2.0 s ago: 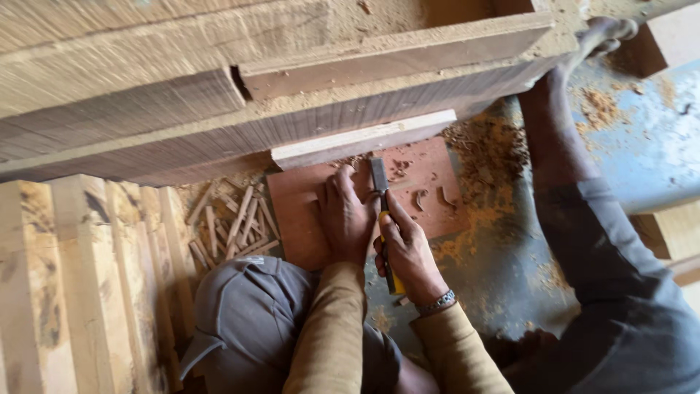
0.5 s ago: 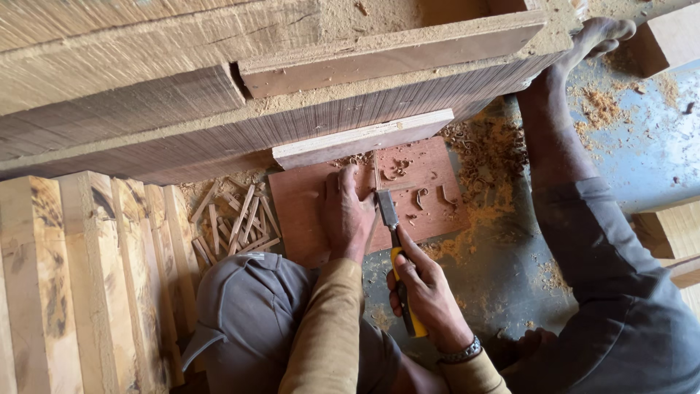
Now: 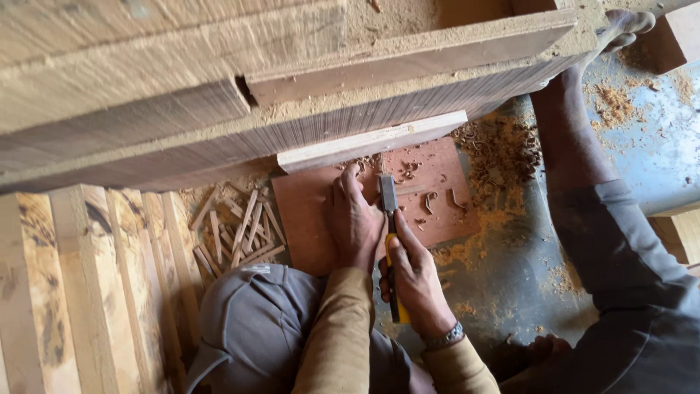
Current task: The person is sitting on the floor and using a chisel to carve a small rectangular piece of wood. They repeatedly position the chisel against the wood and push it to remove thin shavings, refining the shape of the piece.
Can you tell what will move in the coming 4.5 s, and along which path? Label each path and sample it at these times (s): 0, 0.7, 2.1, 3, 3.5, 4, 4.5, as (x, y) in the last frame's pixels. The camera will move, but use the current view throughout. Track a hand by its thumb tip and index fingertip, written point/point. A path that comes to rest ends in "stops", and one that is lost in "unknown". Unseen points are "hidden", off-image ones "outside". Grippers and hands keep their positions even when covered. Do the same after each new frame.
yellow-handled chisel: (393, 243) (390, 214) (469, 254) (428, 263) (421, 264) (409, 258) (400, 254)
thin pale wooden stick: (382, 164) hidden (385, 184) (387, 175) (380, 175) (376, 174) (374, 172)
left hand: (380, 184)/(354, 159) (384, 193)/(352, 160) (382, 160)/(378, 149) (392, 210)/(374, 176) (386, 198)/(370, 171) (375, 199)/(355, 169) (381, 195)/(347, 165)
right hand: (391, 239)/(395, 212) (388, 211)/(388, 184) (475, 250)/(471, 217) (428, 265)/(427, 228) (419, 265)/(418, 229) (405, 260)/(403, 225) (394, 255)/(397, 219)

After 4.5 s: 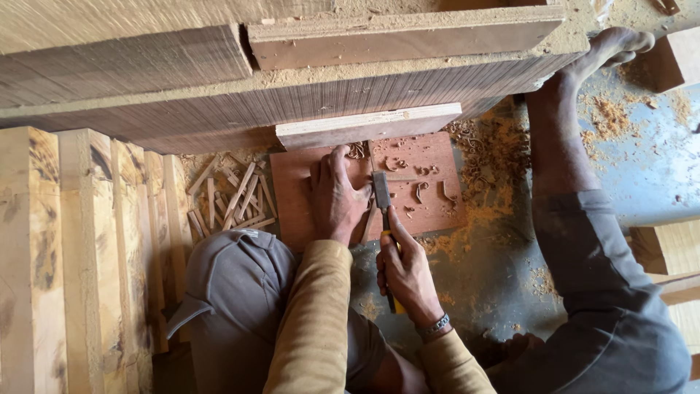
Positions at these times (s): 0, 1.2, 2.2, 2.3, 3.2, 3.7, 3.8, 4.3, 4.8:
yellow-handled chisel: (388, 238) (387, 235) (376, 208) (378, 226) (447, 249) (444, 246) (443, 247) (528, 249) (529, 252)
thin pale wooden stick: (372, 158) (370, 160) (366, 154) (366, 153) (371, 163) (369, 157) (367, 164) (288, 185) (213, 205)
left hand: (377, 182)/(346, 148) (375, 185)/(343, 150) (372, 185)/(342, 147) (371, 181)/(342, 141) (384, 177)/(367, 151) (353, 151)/(356, 137) (351, 153)/(356, 137) (260, 186)/(249, 158) (391, 183)/(397, 178)
right hand: (382, 237)/(390, 205) (384, 234)/(388, 205) (373, 202)/(381, 173) (378, 222)/(383, 194) (452, 247)/(457, 214) (447, 242)/(452, 210) (446, 243)/(452, 211) (536, 252)/(549, 207) (532, 250)/(542, 211)

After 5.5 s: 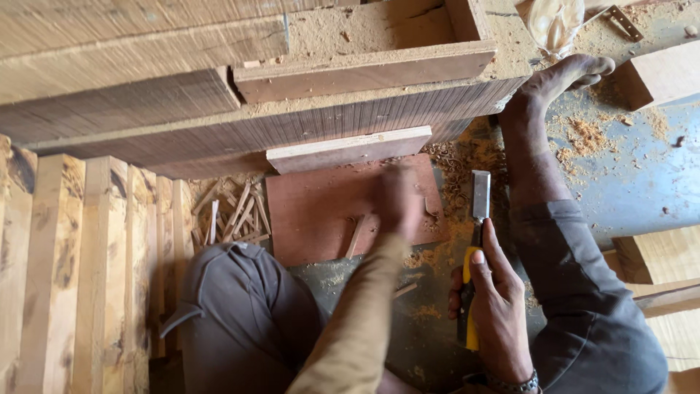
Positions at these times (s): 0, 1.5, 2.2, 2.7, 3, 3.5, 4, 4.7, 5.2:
yellow-handled chisel: (476, 255) (438, 247) (422, 256) (411, 253) (417, 248) (416, 249) stops
thin rectangular wooden stick: (355, 235) (355, 235) (372, 205) (367, 183) (363, 178) (356, 174) (357, 171) (358, 179) (341, 155)
short flat wooden strip: hidden (367, 192) hidden hidden hidden hidden hidden hidden (347, 186)
left hand: (410, 188)/(418, 188) (352, 197)/(364, 190) (366, 217)/(370, 196) (353, 199)/(373, 151) (350, 193)/(369, 143) (353, 187)/(365, 149) (353, 187)/(365, 143) (359, 196)/(368, 149) (344, 162)/(346, 160)
right hand: (474, 255)/(486, 219) (430, 250)/(445, 220) (419, 266)/(426, 228) (411, 271)/(416, 234) (429, 259)/(429, 237) (426, 259)/(426, 238) (423, 259)/(423, 238) (421, 263)/(421, 242) (418, 264)/(419, 243)

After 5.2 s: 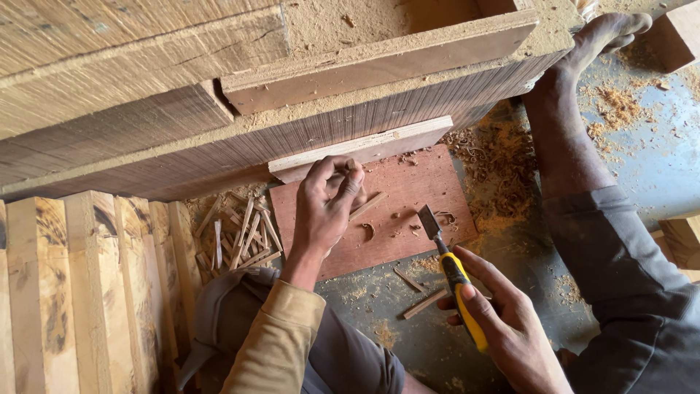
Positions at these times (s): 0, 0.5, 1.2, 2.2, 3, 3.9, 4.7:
yellow-handled chisel: (451, 268) (451, 270) (453, 270) (431, 243) (422, 247) stops
thin rectangular wooden stick: (357, 167) (351, 198) (351, 182) (362, 195) stops
left hand: (359, 174)/(360, 169) (355, 200)/(342, 206) (355, 185)/(341, 191) (334, 208)/(340, 205) (346, 211)/(349, 206) (351, 212)/(352, 204) (356, 212)/(353, 211)
right hand: (461, 285)/(454, 254) (462, 286)/(454, 252) (461, 287)/(453, 254) (432, 263)/(436, 227) (424, 271)/(431, 231) stops

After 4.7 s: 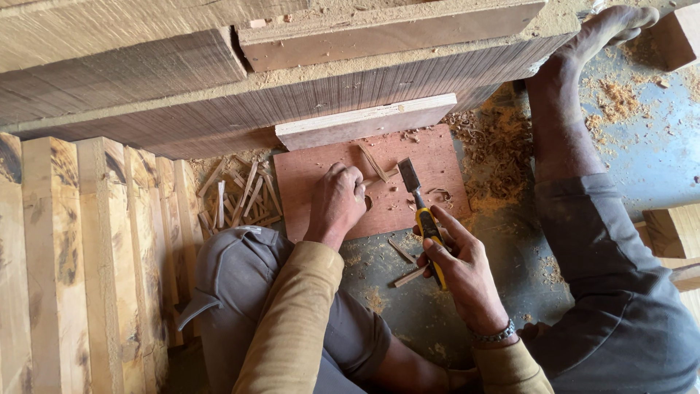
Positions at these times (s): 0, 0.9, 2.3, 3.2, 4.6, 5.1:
yellow-handled chisel: (424, 221) (426, 221) (448, 219) (442, 221) (438, 221) (436, 219)
short flat wooden strip: (381, 178) (385, 171) (379, 175) (395, 174) (379, 173) (379, 173)
left hand: (360, 186)/(357, 185) (372, 196)/(375, 194) (354, 183)/(361, 175) (365, 181)/(367, 175) (383, 159)/(372, 153) (365, 193)/(346, 170)
right hand: (426, 241)/(432, 206) (426, 241)/(433, 206) (449, 236)/(454, 203) (445, 238)/(449, 206) (441, 240)/(448, 208) (438, 244)/(436, 215)

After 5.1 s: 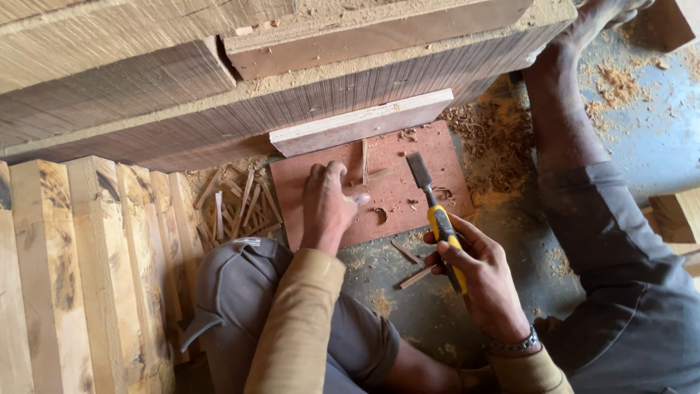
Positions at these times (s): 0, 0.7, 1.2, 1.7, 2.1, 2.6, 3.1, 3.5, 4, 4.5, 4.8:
yellow-handled chisel: (437, 219) (432, 218) (424, 219) (426, 218) (429, 218) (428, 219) (416, 228) (390, 251) (389, 248) (384, 236) (413, 222)
thin rectangular wooden stick: (364, 161) (364, 161) (366, 160) (359, 154) (364, 177) (364, 172) (360, 161) stops
left hand: (365, 196)/(344, 173) (372, 188)/(345, 169) (374, 189)/(344, 166) (347, 155)/(346, 149) (353, 155)/(351, 147) (368, 202)/(345, 163) (371, 190)/(343, 162) (367, 187)/(335, 153) (368, 180)/(319, 155) (369, 170)/(316, 149) (375, 182)/(315, 156)
right hand: (441, 244)/(438, 215) (431, 243)/(434, 212) (424, 245)/(427, 215) (424, 244)/(428, 213) (429, 244)/(430, 214) (428, 245)/(430, 215) (420, 256)/(421, 222) (396, 277)/(406, 240) (391, 270)/(401, 235) (384, 248)/(395, 217) (417, 240)/(424, 212)

